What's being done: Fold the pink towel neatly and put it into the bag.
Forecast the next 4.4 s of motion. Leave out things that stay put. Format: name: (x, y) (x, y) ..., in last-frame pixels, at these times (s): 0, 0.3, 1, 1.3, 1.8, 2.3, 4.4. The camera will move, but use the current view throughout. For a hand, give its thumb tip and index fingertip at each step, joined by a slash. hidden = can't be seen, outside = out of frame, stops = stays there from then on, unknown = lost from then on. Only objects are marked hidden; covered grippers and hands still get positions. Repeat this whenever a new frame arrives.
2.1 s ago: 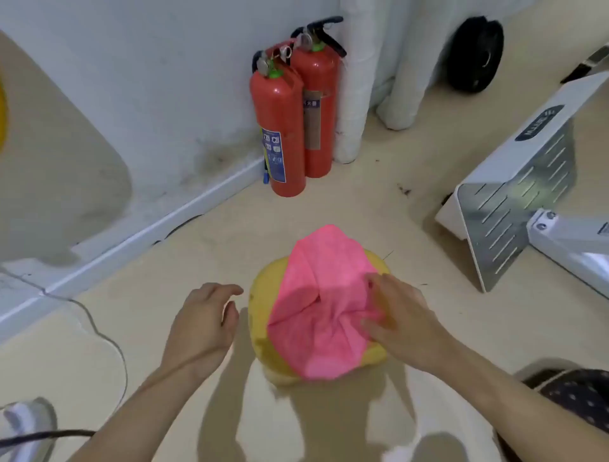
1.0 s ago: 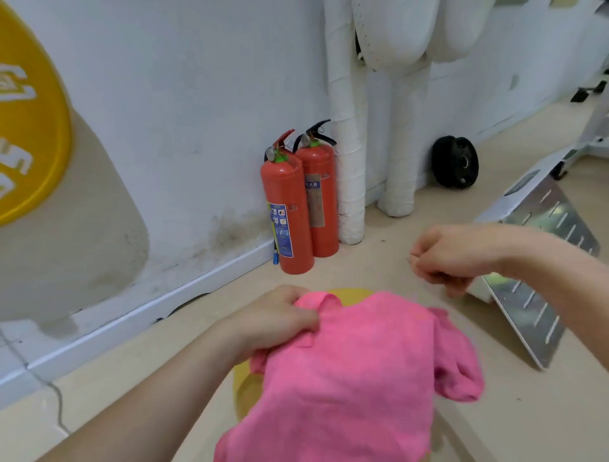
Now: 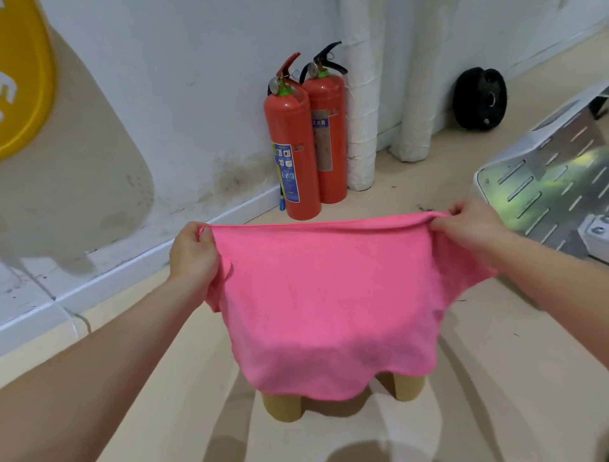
pink towel: (333, 300) (316, 273) (323, 217) (333, 266) (344, 224) (357, 225) (331, 258)
left hand: (202, 229)/(211, 230) (175, 192)/(184, 191) (172, 224)/(202, 217) (193, 281)/(200, 285) (335, 188)/(345, 151) (363, 157)/(370, 163) (241, 157)/(224, 156)
right hand: (431, 225)/(441, 227) (447, 214)/(450, 214) (475, 222)/(456, 225) (469, 293)/(475, 282) (354, 212)/(342, 186) (353, 172)/(347, 152) (432, 149)/(429, 153)

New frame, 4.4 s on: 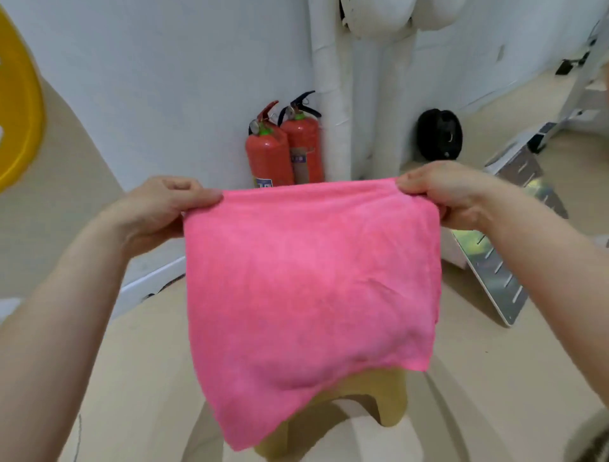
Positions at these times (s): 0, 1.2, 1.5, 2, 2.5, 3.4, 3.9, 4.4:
pink towel: (314, 291) (305, 315) (308, 314) (311, 312) (310, 315) (327, 323) (328, 368) (311, 357)
left hand: (230, 202)/(214, 201) (394, 379)/(401, 358) (395, 347)/(395, 357) (422, 342)/(419, 344) (399, 359)/(405, 355) (248, 403)/(265, 393) (252, 432)/(253, 423) (251, 322)/(255, 322)
right hand: (396, 192)/(394, 196) (407, 339)/(407, 341) (403, 337)/(408, 338) (406, 344)/(405, 341) (402, 336)/(402, 333) (425, 331)/(423, 316) (467, 448)/(470, 399) (275, 329)/(286, 340)

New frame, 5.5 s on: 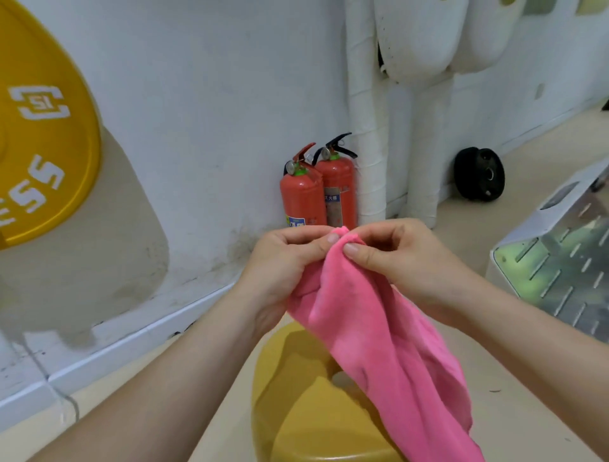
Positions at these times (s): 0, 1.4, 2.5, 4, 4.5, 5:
pink towel: (385, 348) (377, 282) (351, 384) (336, 367) (332, 366) (328, 396)
left hand: (344, 238)/(348, 234) (346, 175)/(301, 211) (264, 419)/(281, 432) (355, 414)/(355, 413) (357, 442)/(362, 437) (307, 381)/(285, 369)
right hand: (339, 250)/(331, 248) (433, 193)/(427, 183) outside/(389, 461) (424, 364)/(421, 367) (397, 353)/(429, 364) (384, 339)/(399, 333)

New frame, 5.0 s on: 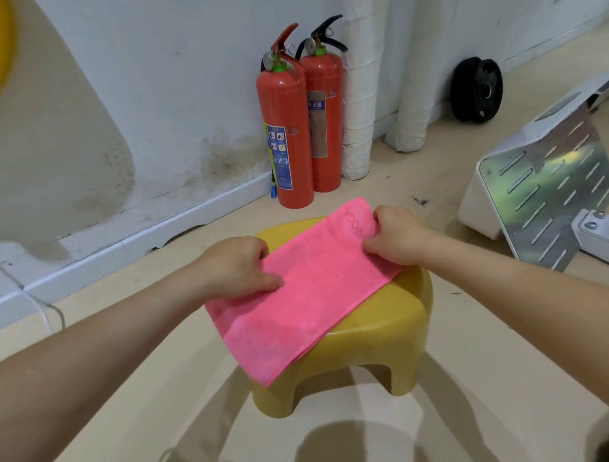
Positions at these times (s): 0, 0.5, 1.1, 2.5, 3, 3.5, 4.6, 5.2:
pink towel: (304, 291) (342, 262) (309, 255) (311, 298) (313, 274) (317, 269) (306, 243) (289, 267)
left hand: (284, 277)/(263, 267) (268, 257)/(264, 255) (250, 258)/(255, 233) (299, 265)/(283, 291) (289, 253)/(291, 237) (287, 227)/(298, 199) (289, 286)/(303, 240) (253, 275)/(243, 276)
right hand: (362, 242)/(378, 234) (406, 243)/(416, 209) (330, 262)/(329, 219) (331, 300)/(329, 296) (334, 223)/(328, 223) (329, 216)/(346, 219) (332, 287)/(314, 268) (316, 291)/(318, 282)

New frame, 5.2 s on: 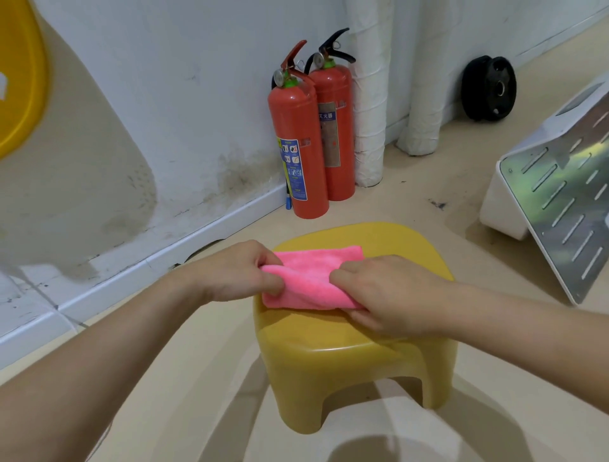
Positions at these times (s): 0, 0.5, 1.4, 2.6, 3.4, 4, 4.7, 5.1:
pink towel: (312, 279) (317, 271) (319, 301) outside (606, 452) (593, 422) (574, 415) (575, 413)
left hand: (278, 288)/(267, 290) (287, 253)/(286, 250) (306, 291)/(297, 289) outside outside outside outside outside
right hand: (341, 302)/(342, 293) (329, 259)/(339, 252) (330, 275)/(322, 268) outside outside outside outside outside

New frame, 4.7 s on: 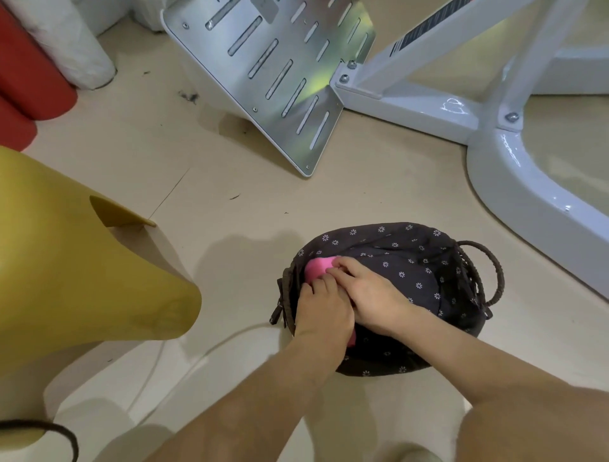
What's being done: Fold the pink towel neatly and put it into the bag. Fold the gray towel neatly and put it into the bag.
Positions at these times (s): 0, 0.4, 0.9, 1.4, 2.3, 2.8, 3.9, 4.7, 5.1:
pink towel: (322, 269) (323, 267) (332, 290) (337, 295) stops
left hand: (335, 304)/(329, 273) (344, 313)/(332, 265) (326, 301)/(330, 301) unknown
right hand: (337, 298)/(327, 266) (346, 314)/(326, 262) (343, 313)/(349, 252) unknown

